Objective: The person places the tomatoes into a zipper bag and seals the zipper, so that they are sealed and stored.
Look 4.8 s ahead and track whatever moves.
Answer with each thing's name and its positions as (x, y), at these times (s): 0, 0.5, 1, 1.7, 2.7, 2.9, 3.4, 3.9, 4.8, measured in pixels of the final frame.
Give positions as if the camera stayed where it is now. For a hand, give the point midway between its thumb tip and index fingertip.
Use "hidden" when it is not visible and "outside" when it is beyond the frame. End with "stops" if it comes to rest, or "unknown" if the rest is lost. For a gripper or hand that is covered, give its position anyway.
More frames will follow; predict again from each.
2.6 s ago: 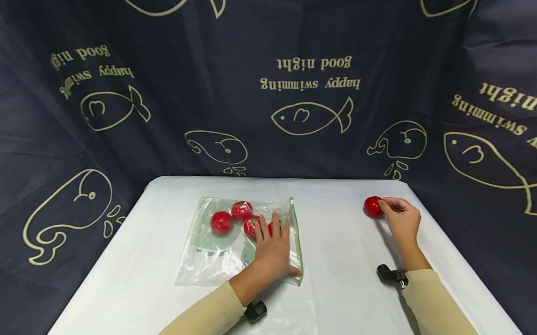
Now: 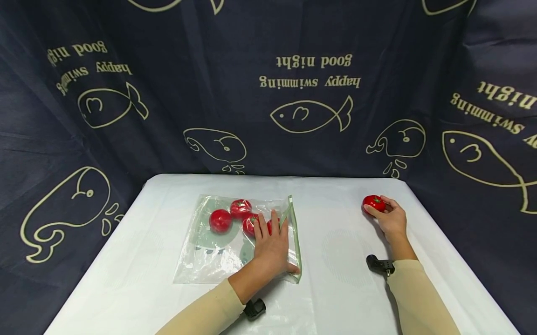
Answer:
red tomato: (373, 206) (373, 206) (369, 211) (358, 216) (338, 226) (333, 228) (321, 232) (312, 234) (300, 234)
right hand: (377, 201) (377, 202) (373, 207) (359, 212) (338, 226) (334, 228) (324, 234) (314, 236) (305, 236)

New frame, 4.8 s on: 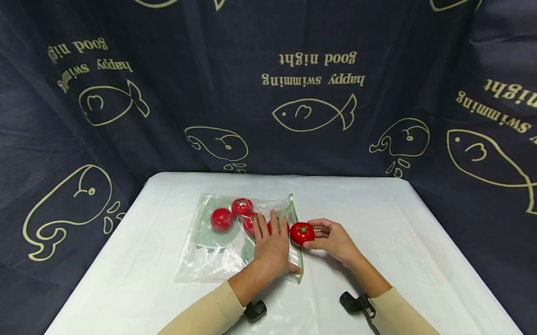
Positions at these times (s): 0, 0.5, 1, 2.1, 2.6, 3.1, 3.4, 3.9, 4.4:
red tomato: (302, 234) (299, 232) (293, 231) (287, 231) (277, 227) stops
right hand: (307, 235) (303, 234) (297, 234) (296, 234) (296, 232) (294, 229) (295, 229) (304, 229) (306, 238)

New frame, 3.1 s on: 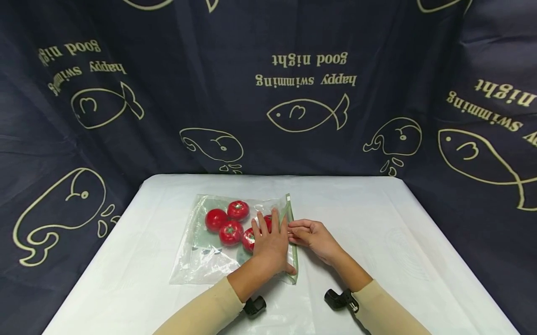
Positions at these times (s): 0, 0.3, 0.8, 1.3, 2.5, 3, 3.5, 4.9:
right hand: (290, 229) (291, 229) (300, 228) (302, 238) (294, 271) (291, 274) stops

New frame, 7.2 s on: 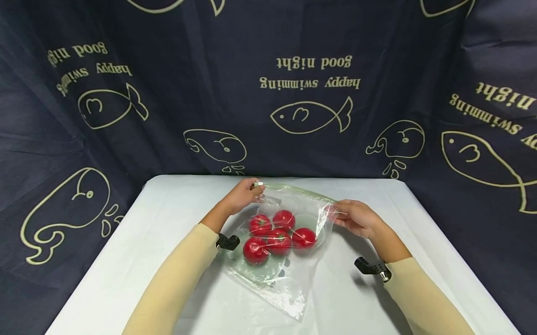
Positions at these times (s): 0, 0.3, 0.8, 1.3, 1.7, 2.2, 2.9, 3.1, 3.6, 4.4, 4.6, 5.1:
clear zipper bag: (280, 242) (281, 236) (281, 231) stops
red tomato: (255, 250) (262, 249) (266, 249) stops
red tomato: (279, 241) (283, 238) (284, 234) stops
red tomato: (304, 239) (307, 232) (305, 223) (303, 220) stops
left hand: (264, 190) (261, 187) (257, 186) (254, 189) (247, 185) (245, 182) stops
right hand: (333, 207) (329, 192) (317, 178) (309, 174) (313, 178) (315, 179) (316, 180) (317, 180) (317, 178) (288, 171) (279, 172) (260, 175)

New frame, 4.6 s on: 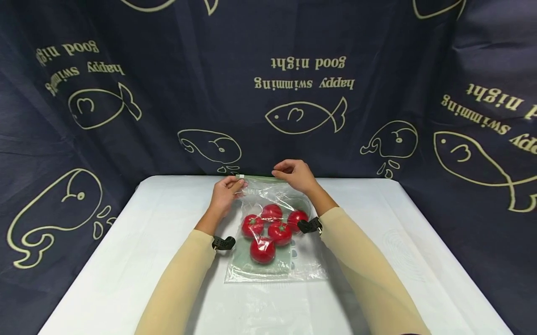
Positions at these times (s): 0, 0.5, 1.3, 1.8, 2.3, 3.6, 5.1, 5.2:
right hand: (274, 172) (255, 176) (243, 179) (243, 180) (244, 180) (260, 182) (286, 182) (288, 182)

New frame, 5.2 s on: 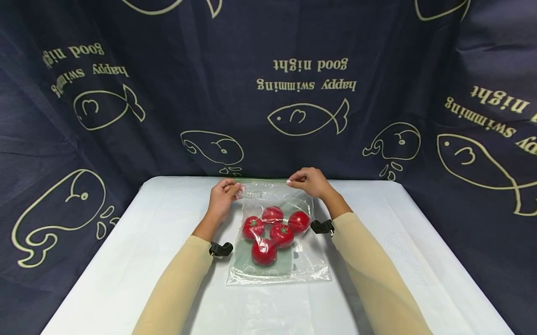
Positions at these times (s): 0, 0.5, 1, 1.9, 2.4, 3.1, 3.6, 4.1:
right hand: (290, 184) (295, 184) (300, 182) (312, 181) stops

